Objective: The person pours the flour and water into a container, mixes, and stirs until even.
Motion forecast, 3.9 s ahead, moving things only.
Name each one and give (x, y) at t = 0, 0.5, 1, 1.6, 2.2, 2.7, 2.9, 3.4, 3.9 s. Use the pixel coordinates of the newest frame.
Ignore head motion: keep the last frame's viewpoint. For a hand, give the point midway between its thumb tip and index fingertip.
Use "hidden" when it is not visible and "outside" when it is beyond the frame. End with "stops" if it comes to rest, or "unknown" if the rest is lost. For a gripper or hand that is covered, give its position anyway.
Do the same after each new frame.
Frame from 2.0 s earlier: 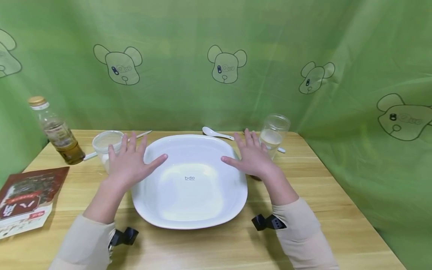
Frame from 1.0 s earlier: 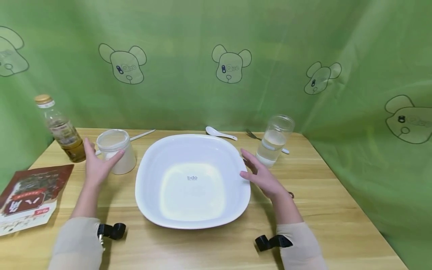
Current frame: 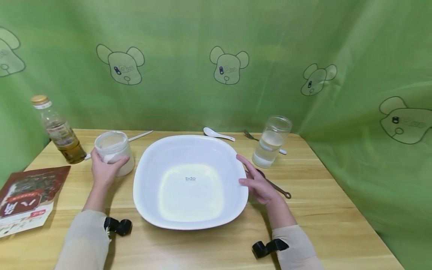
clear plastic flour jar: (114, 152) (116, 149) (128, 137) (147, 129) (159, 135) (163, 138) (165, 138) (168, 141) (167, 141)
left hand: (126, 151) (127, 146) (138, 134) (154, 132) (165, 136) (170, 137) (171, 137) (175, 140) (175, 140)

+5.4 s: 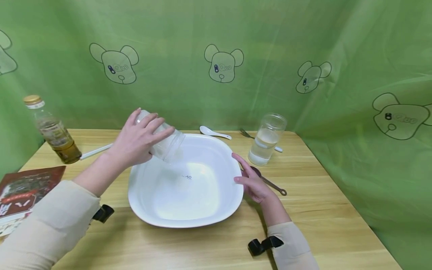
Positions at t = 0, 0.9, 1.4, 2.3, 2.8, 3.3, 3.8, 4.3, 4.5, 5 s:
clear plastic flour jar: (162, 139) (159, 127) (119, 127) (111, 150) (108, 152) stops
left hand: (174, 137) (168, 131) (130, 122) (120, 146) (118, 149) (114, 149) (123, 148) (149, 164) (151, 167) (152, 167)
right hand: (244, 165) (245, 165) (244, 165) (245, 165) (245, 165) (245, 165) (245, 165) (245, 165) (247, 163) (283, 144)

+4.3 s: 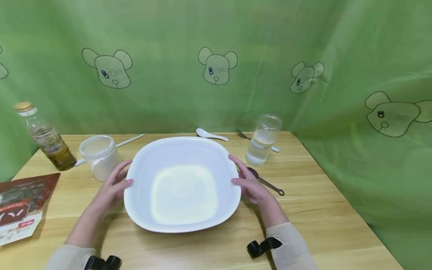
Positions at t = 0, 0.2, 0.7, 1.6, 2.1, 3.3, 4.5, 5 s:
tall glass water jar: (263, 140) (263, 140) (263, 140) (264, 140) (263, 139) (262, 140) (237, 158) (235, 161)
right hand: (241, 166) (243, 165) (279, 144) (272, 136) (272, 137) (271, 137) (249, 155) (246, 157)

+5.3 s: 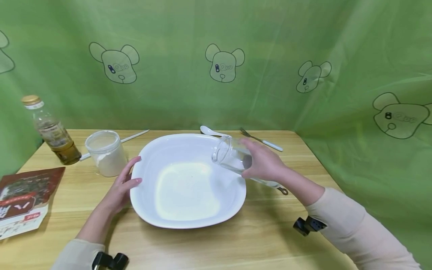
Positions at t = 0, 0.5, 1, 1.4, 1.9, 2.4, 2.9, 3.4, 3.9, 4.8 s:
tall glass water jar: (242, 159) (241, 158) (241, 156) (240, 157) (239, 157) (239, 159) (240, 159) (241, 159) (242, 158) (268, 138)
right hand: (251, 156) (250, 156) (250, 155) (249, 155) (248, 156) (249, 156) (249, 157) (250, 158) (250, 157) (276, 133)

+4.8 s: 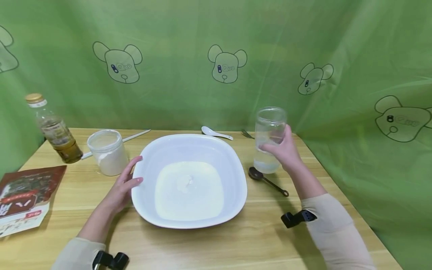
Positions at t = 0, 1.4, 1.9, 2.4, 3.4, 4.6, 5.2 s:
brown long-handled spoon: (267, 181) (267, 181) (267, 181) (267, 181) (268, 182) (279, 178) (262, 152)
right hand: (278, 135) (286, 141) (290, 165) (290, 180) (286, 186) (302, 177) (289, 153)

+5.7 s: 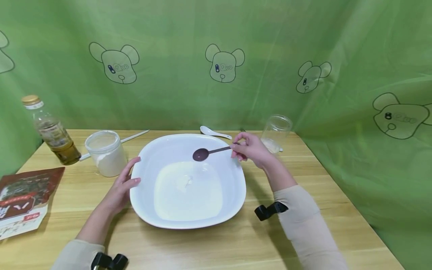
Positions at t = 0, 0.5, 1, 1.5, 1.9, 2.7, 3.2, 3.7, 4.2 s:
brown long-handled spoon: (215, 151) (205, 161) (205, 161) (199, 161) (190, 169) (202, 159) (193, 175) (201, 164) (204, 169)
right hand: (243, 145) (224, 151) (225, 152) (220, 154) (214, 163) (222, 155) (217, 168) (222, 162) (226, 165)

